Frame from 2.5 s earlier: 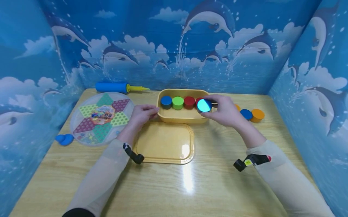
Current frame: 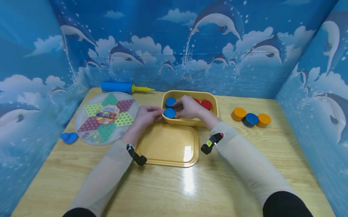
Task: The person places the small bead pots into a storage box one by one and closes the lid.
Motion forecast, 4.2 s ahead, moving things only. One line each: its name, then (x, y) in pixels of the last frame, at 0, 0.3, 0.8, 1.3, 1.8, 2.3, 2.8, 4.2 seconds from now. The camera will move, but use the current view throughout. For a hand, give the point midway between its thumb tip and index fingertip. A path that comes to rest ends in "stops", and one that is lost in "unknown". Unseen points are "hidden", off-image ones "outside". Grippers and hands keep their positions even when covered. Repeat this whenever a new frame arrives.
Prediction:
orange bead pot: (264, 121) (264, 121) (264, 121) (264, 121) (264, 121) (264, 121) (264, 120) (253, 109)
right hand: (173, 112) (179, 110) (200, 111) (222, 110) (241, 111) (257, 113) (261, 117) (250, 107)

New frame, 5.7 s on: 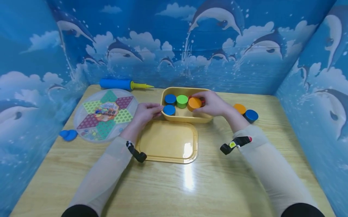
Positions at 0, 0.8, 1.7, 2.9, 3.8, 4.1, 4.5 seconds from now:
orange bead pot: (194, 104) (185, 110) (181, 111) stops
right hand: (191, 105) (183, 110) (183, 110) (228, 110) (252, 113) (249, 114) (251, 110)

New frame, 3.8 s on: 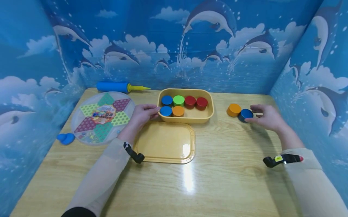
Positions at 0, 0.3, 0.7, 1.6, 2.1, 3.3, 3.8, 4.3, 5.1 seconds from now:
blue bead pot: (246, 115) (246, 115) (248, 112) (215, 102) (197, 107) (190, 112) stops
right hand: (247, 113) (244, 114) (246, 110) (213, 102) (194, 108) (191, 112) (197, 108) (219, 102) (233, 107)

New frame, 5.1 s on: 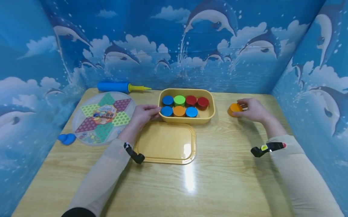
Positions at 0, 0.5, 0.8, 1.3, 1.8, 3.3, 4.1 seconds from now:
orange bead pot: (235, 110) (235, 109) (235, 103) (217, 101) (205, 106) (203, 112) (204, 113)
right hand: (234, 107) (235, 108) (234, 102) (216, 101) (204, 107) (201, 112) (203, 110)

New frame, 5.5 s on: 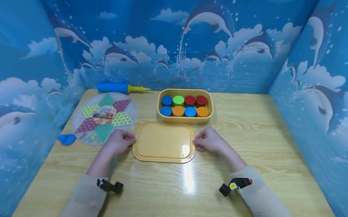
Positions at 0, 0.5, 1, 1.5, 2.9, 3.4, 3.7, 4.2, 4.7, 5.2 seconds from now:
yellow storage box lid: (164, 142) (163, 142) (175, 123) (184, 115) (188, 102) (191, 100) (191, 103) (190, 107) (188, 109) (186, 101)
left hand: (134, 140) (132, 140) (141, 121) (152, 111) (152, 100) (155, 102) (158, 100) (165, 109) (163, 111) (164, 102)
right hand: (194, 142) (196, 141) (209, 123) (217, 115) (224, 96) (224, 95) (221, 100) (216, 111) (211, 114) (208, 104)

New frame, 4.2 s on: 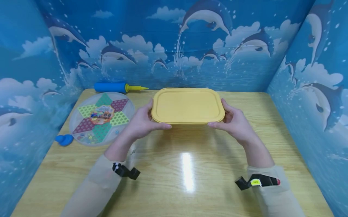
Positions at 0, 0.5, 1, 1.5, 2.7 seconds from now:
yellow storage box lid: (188, 106) (186, 108) (184, 100) (183, 102) (183, 103)
left hand: (163, 109) (161, 111) (162, 101) (162, 104) (164, 105)
right hand: (214, 110) (209, 113) (206, 103) (203, 105) (204, 107)

